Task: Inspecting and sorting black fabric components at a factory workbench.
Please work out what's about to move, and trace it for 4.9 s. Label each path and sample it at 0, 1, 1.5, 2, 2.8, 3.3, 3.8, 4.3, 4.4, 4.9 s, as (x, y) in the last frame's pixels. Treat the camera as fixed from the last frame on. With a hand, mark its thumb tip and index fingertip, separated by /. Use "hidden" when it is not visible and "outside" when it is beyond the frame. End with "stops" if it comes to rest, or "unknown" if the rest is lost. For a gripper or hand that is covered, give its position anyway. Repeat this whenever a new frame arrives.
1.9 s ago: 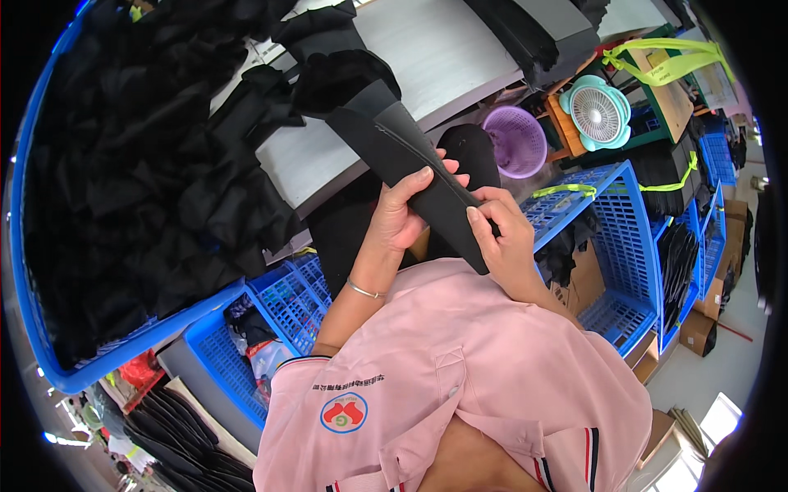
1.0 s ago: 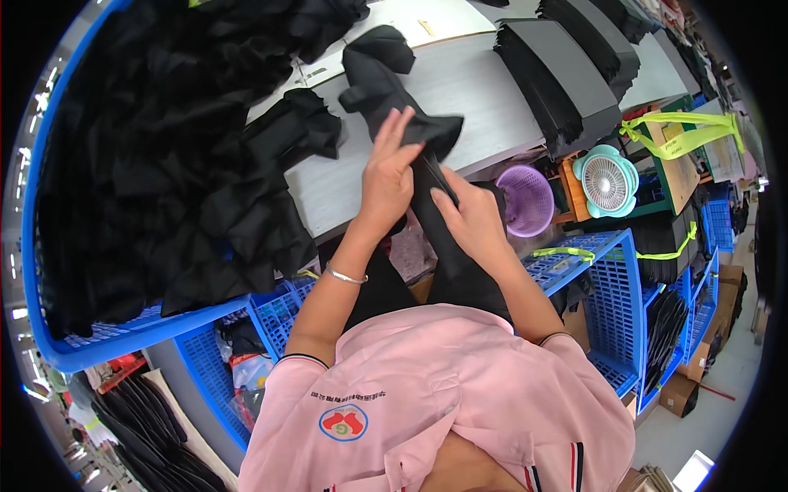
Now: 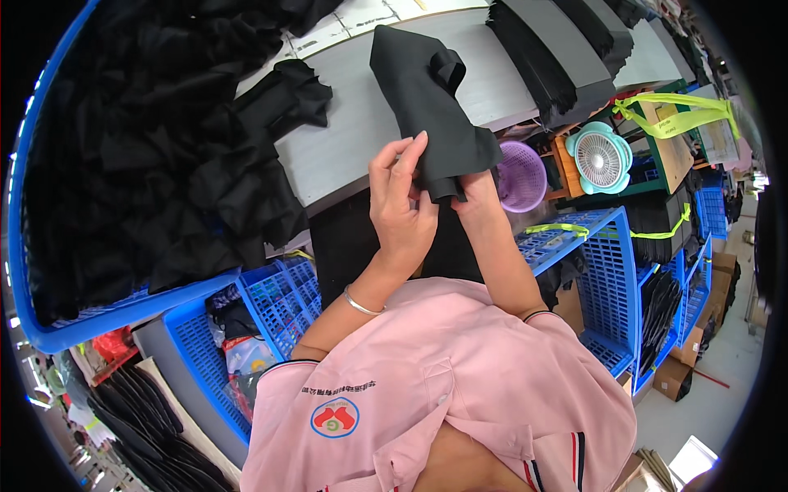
black fabric cover with strap loop: (431, 111) (424, 100) (420, 105) (401, 111) (394, 150) (459, 212) (510, 243) (545, 260) (549, 265) (524, 257)
left hand: (425, 182)/(419, 134) (389, 182)/(379, 151) (401, 191)/(407, 188) (417, 193)/(415, 182) (364, 192)/(370, 185) (383, 196)/(390, 199) (412, 209)/(409, 203) (431, 224)/(432, 205) (448, 236)/(450, 212) (467, 227)/(475, 221)
right hand: (451, 134)/(436, 122) (417, 129)/(419, 114) (406, 162)/(409, 153) (398, 182)/(396, 170) (392, 221)/(395, 212) (490, 188)/(467, 183) (507, 224)/(508, 195) (539, 247)/(523, 239) (539, 250)/(526, 242) (545, 245)/(545, 225)

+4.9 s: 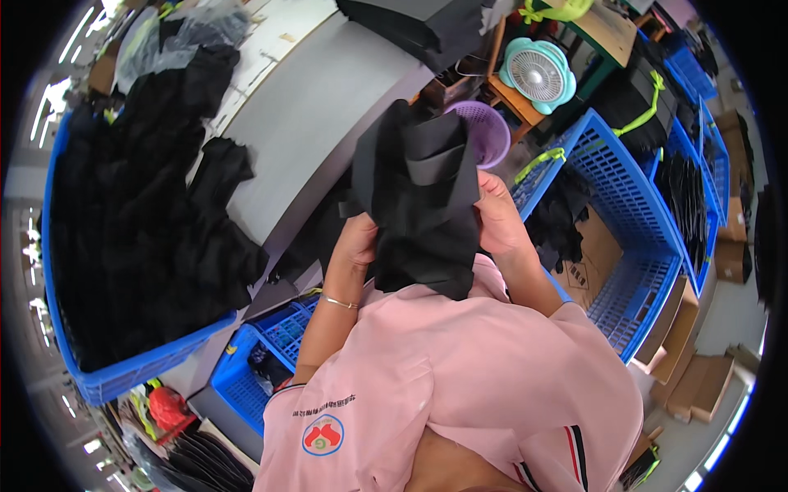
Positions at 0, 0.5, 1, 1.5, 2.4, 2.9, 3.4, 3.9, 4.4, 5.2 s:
black fabric cover with strap loop: (419, 203) (439, 194) (576, 193) (526, 196) hidden hidden hidden hidden hidden hidden
black fabric cover with strap loop: (219, 175) (219, 175) (219, 175) (270, 132) (263, 156) (311, 161) (328, 189) (311, 129) (285, 156) (301, 234)
left hand: (389, 202)/(400, 193) (408, 183)/(426, 180) (277, 175)/(261, 168) (300, 162)/(297, 157) (290, 167)/(283, 157) (370, 217)/(368, 192) (275, 165)/(277, 163) (363, 185)/(329, 167) (245, 148)/(247, 156) (278, 180)/(277, 184)
right hand: (471, 181)/(458, 162) (485, 183)/(475, 160) (597, 183)/(593, 175) (424, 164)/(414, 139) (321, 179)/(312, 168) (295, 145)/(284, 132) (306, 184)/(283, 167) (302, 120)/(302, 114) (291, 190)/(281, 183) (320, 176)/(319, 185)

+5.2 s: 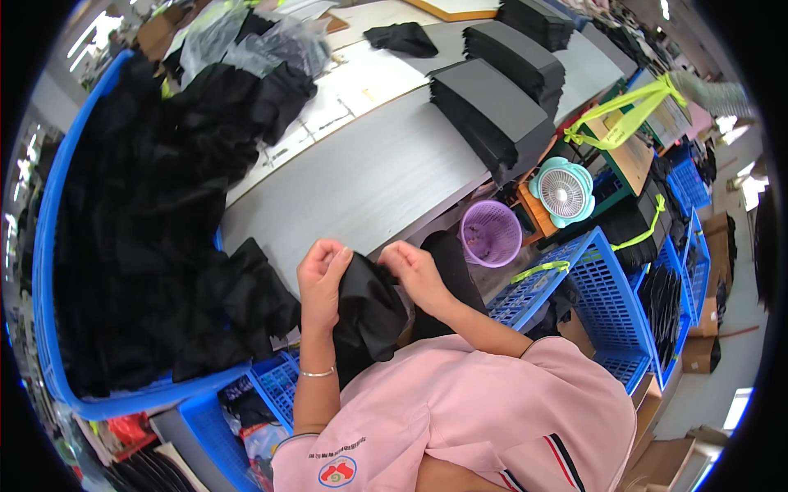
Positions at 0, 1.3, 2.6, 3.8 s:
black fabric cover with strap loop: (364, 310) (414, 284) (353, 253) (343, 318)
left hand: (353, 250)/(350, 254) (360, 278)/(387, 266) (367, 288)/(355, 264) (366, 285)/(364, 254)
right hand: (384, 255)/(377, 261) (415, 217)/(413, 233) (391, 315)/(379, 313) (401, 267)/(393, 273)

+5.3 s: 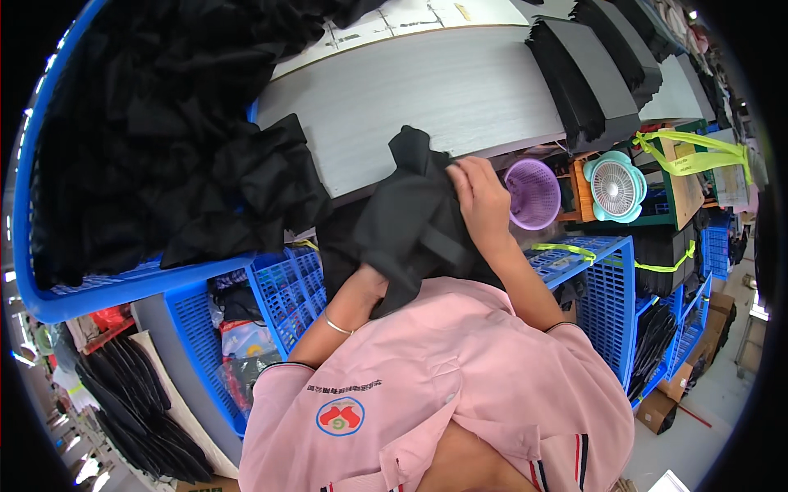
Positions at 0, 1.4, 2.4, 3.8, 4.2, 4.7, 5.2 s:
black fabric cover with strap loop: (412, 219) (400, 117) (401, 85) (433, 83) (441, 94) (433, 88) (433, 88)
left hand: (411, 222)/(418, 189) (359, 151)/(351, 138) (379, 121)/(384, 99) (343, 108)/(339, 93) (409, 116)/(409, 101) (408, 127)/(386, 104) (409, 144)/(368, 119)
right hand: (457, 174)/(460, 159) (462, 154)/(453, 150) (381, 140)/(396, 129) (442, 117)/(444, 105) (456, 128)/(466, 122) (575, 88)/(597, 75) (554, 101)/(569, 84)

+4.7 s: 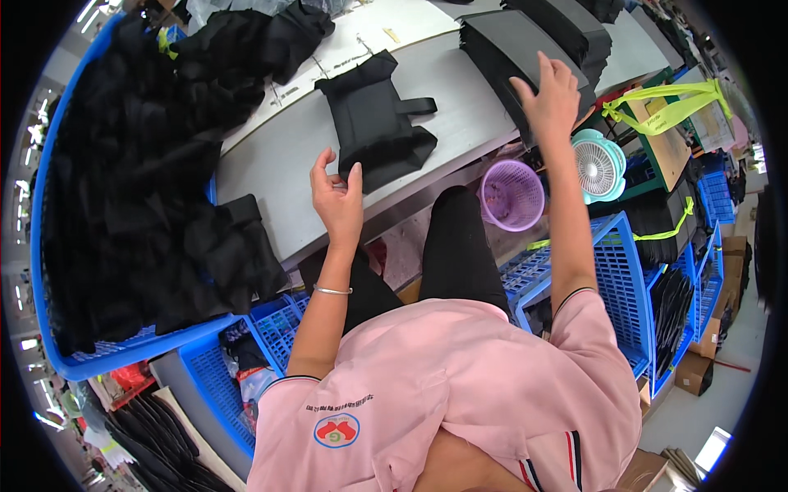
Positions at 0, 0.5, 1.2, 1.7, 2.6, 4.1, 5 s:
black fabric cover with strap loop: (373, 121) (373, 121) (361, 106) (374, 115) (374, 115) (374, 115) (360, 130)
dark gray foam insert sheet: (529, 47) (529, 47) (529, 47) (529, 47) (443, 179) (452, 188) (396, 200)
left hand: (355, 168)/(330, 151) (362, 183)/(319, 168) (335, 170)/(319, 166) (336, 183)/(312, 175) (407, 191)/(447, 174) (356, 205)/(352, 196) (377, 190)/(399, 179)
right hand: (514, 79)/(533, 58) (494, 100)/(505, 79) (402, 128)/(407, 121) (508, 75)/(526, 68) (433, 237)/(437, 220) (501, 243)/(502, 217) (414, 216)/(411, 186)

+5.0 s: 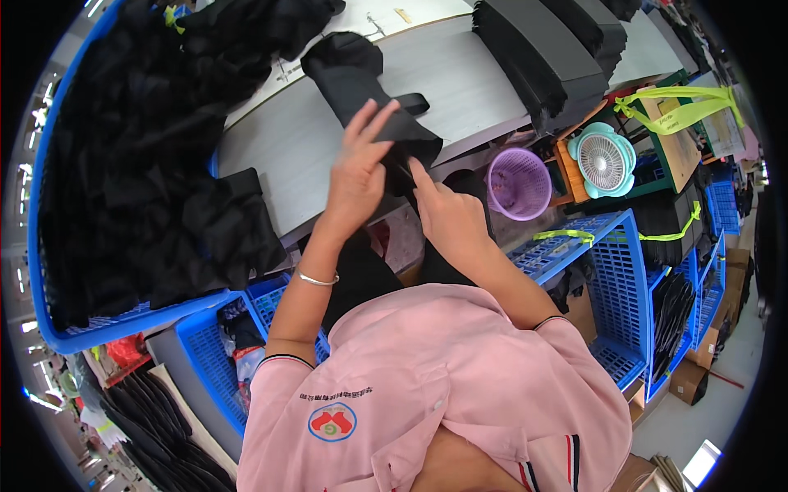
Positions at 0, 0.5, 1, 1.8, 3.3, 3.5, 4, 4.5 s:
black fabric cover with strap loop: (367, 105) (431, 122) (436, 122) (412, 128) (407, 126) (395, 148) (386, 183) (405, 208)
dark gray foam insert sheet: (401, 178) (441, 203) (448, 197) (445, 199) hidden hidden hidden hidden
left hand: (382, 166)/(405, 155) (402, 212)/(391, 157) (415, 191)/(417, 143) (421, 198)/(412, 149) (419, 208)/(427, 209) (385, 213)/(394, 205) (376, 201)/(387, 193) (376, 210)/(383, 198)
right hand: (418, 194)/(417, 164) (448, 146)/(437, 135) (458, 151)/(439, 135) (447, 155)/(423, 145) (392, 197)/(388, 180) (392, 214)/(389, 196) (435, 188)/(436, 178) (428, 195)/(420, 185)

